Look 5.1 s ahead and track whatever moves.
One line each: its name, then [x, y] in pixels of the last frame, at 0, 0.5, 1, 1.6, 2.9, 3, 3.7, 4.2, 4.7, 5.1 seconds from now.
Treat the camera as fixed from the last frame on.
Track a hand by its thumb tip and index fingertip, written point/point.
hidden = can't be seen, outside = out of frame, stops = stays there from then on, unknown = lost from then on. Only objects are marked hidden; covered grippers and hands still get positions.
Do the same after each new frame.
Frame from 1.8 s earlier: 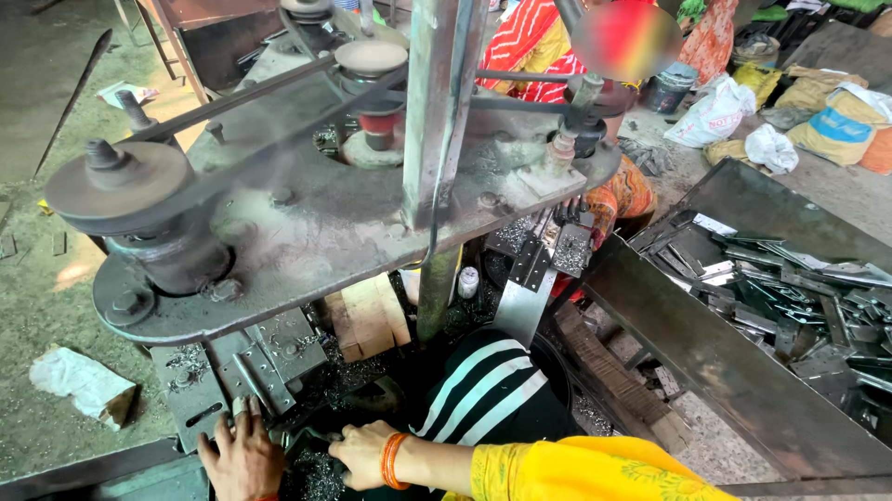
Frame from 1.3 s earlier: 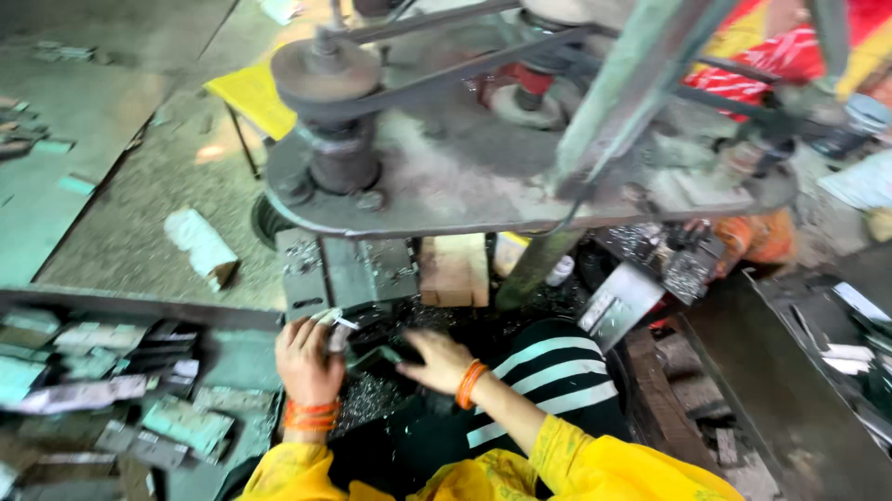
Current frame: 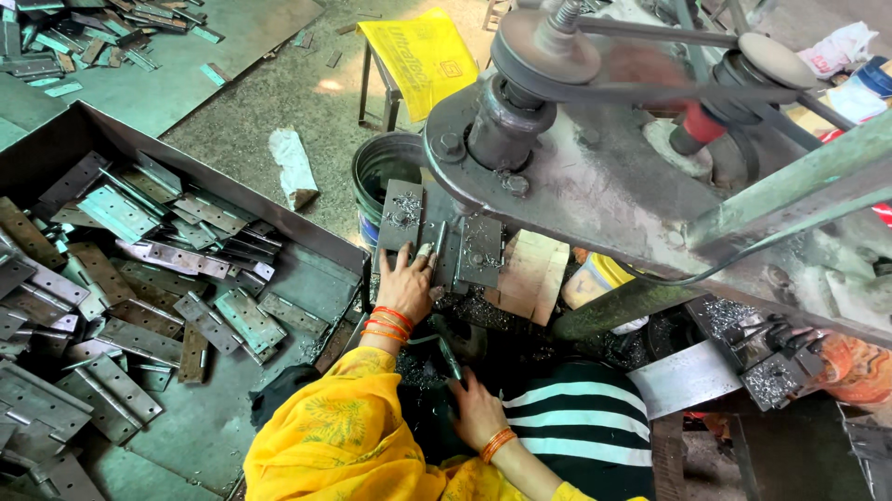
steel hinge: [440, 245] [443, 229] [443, 222] [448, 210] [443, 197] stops
grey steel hinge: [209, 321] [209, 321] [209, 321] [209, 321] [193, 322] [192, 321] [198, 319] [247, 275] [440, 265] [437, 253]
metal machine lever with black grip: [452, 362] [453, 338] [450, 333] [460, 336] [440, 339] [440, 339] [446, 340] [449, 336] [449, 335] [454, 349]
left hand: [440, 292]/[432, 254] [443, 266]/[433, 244] [438, 261]/[437, 242] [446, 257]/[440, 237] [256, 338]/[226, 330] [250, 338]/[219, 328] [247, 339]/[228, 321] [267, 298]/[247, 279] [426, 300]/[434, 271] [425, 286]/[427, 267]
right hand: [451, 413]/[451, 379] [459, 390]/[459, 359] [461, 385]/[461, 355] [465, 384]/[465, 353] [450, 367]/[451, 345] [451, 368]/[451, 346] [453, 371]/[455, 350] [454, 372]/[454, 351] [456, 375]/[458, 348] [459, 397]/[456, 365]

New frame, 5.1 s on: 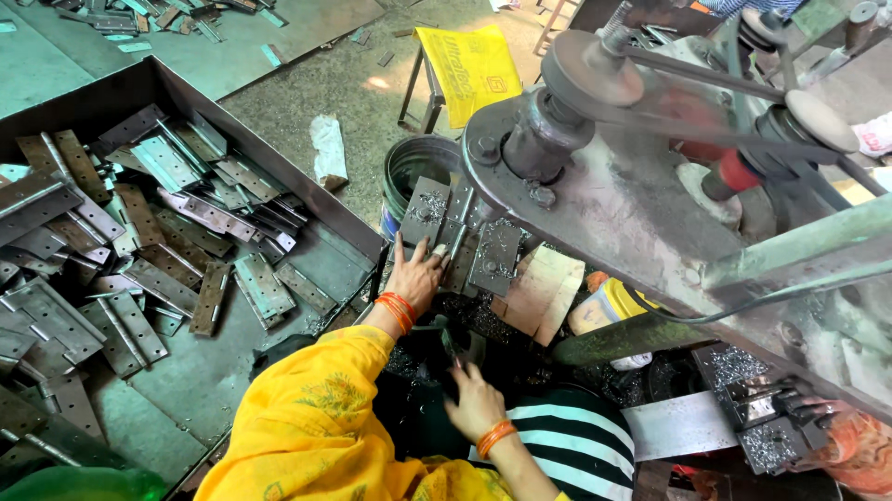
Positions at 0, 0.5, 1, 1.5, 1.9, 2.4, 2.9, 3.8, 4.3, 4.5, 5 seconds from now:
grey steel hinge: [454, 248] [453, 246] [452, 236] [454, 227] [454, 224] [451, 214] [457, 215] [451, 253] [440, 264] [438, 265] [417, 276]
metal machine lever with black grip: [450, 348] [447, 334] [443, 351] [443, 358] [443, 339] [438, 353] [442, 348] [447, 329] [440, 345] [437, 343] [433, 339]
left hand: [434, 282]/[439, 265] [447, 284]/[446, 253] [449, 281]/[447, 253] [449, 262]/[446, 240] [449, 262]/[447, 245] [451, 256]/[449, 236] [455, 251]/[451, 231] [438, 293]/[433, 282] [425, 298]/[431, 275] [420, 300]/[423, 277] [411, 292]/[412, 274]
right hand: [447, 395]/[450, 363] [447, 379]/[452, 354] [442, 409]/[447, 375] [442, 404]/[450, 371] [447, 387]/[454, 358] [436, 408]/[442, 378] [444, 398]/[450, 367] [445, 369]/[450, 346] [431, 377]/[444, 356] [428, 383]/[441, 357] [439, 344]/[454, 321]

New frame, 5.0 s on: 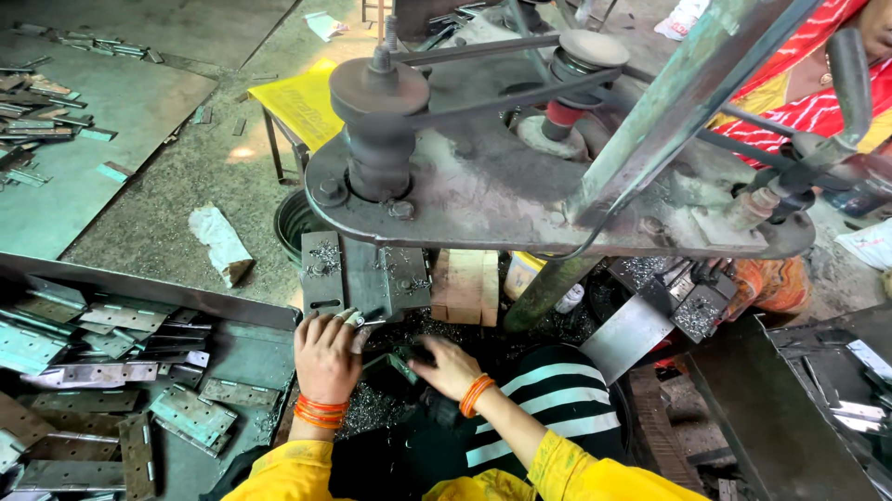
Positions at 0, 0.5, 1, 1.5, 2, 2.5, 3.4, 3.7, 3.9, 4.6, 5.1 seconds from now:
grey steel hinge: [354, 320] [408, 293] [375, 285] [382, 280] [378, 259] [378, 258] [381, 244] [377, 246] [371, 244] [364, 243] [364, 243]
metal machine lever with black grip: [401, 366] [404, 356] [404, 356] [423, 379] [418, 366] [421, 360] [424, 378] [425, 373] [413, 363] [429, 361] [404, 368]
left hand: [359, 335]/[353, 317] [357, 294]/[343, 275] [394, 327]/[373, 284] [394, 316]/[378, 281] [387, 291]/[376, 269] [387, 292]/[380, 285] [390, 278]/[385, 264] [393, 291]/[382, 272] [394, 292]/[376, 270] [363, 270]/[344, 248] [222, 417]/[187, 409]
right hand: [411, 368]/[417, 338] [437, 308]/[436, 291] [404, 338]/[395, 310] [438, 427]/[429, 396] [439, 412]/[432, 379] [445, 412]/[437, 381] [441, 421]/[434, 387] [441, 417]/[433, 385] [436, 400]/[430, 370] [444, 400]/[437, 371] [424, 389]/[421, 369]

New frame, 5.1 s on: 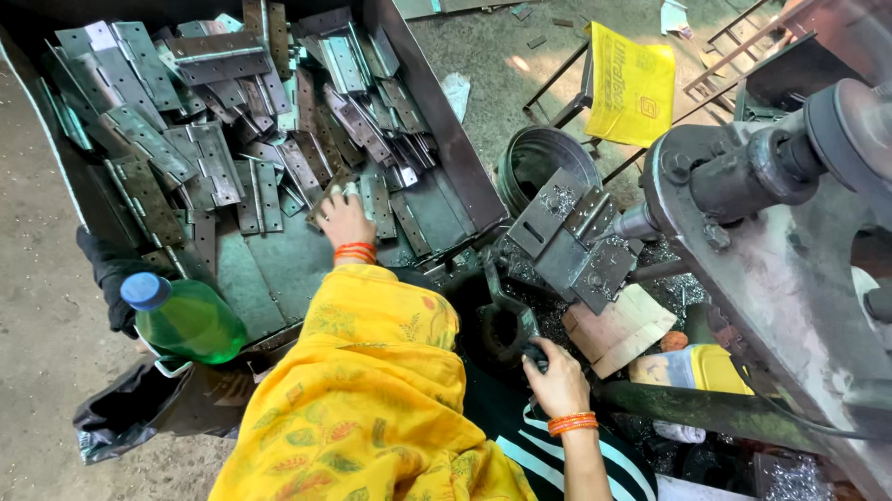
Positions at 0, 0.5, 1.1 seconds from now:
rusty brown folded hinge: [328, 205] [336, 190] [336, 184]
left hand: [361, 218]/[350, 190] [331, 215]/[327, 191] [323, 215]/[328, 192]

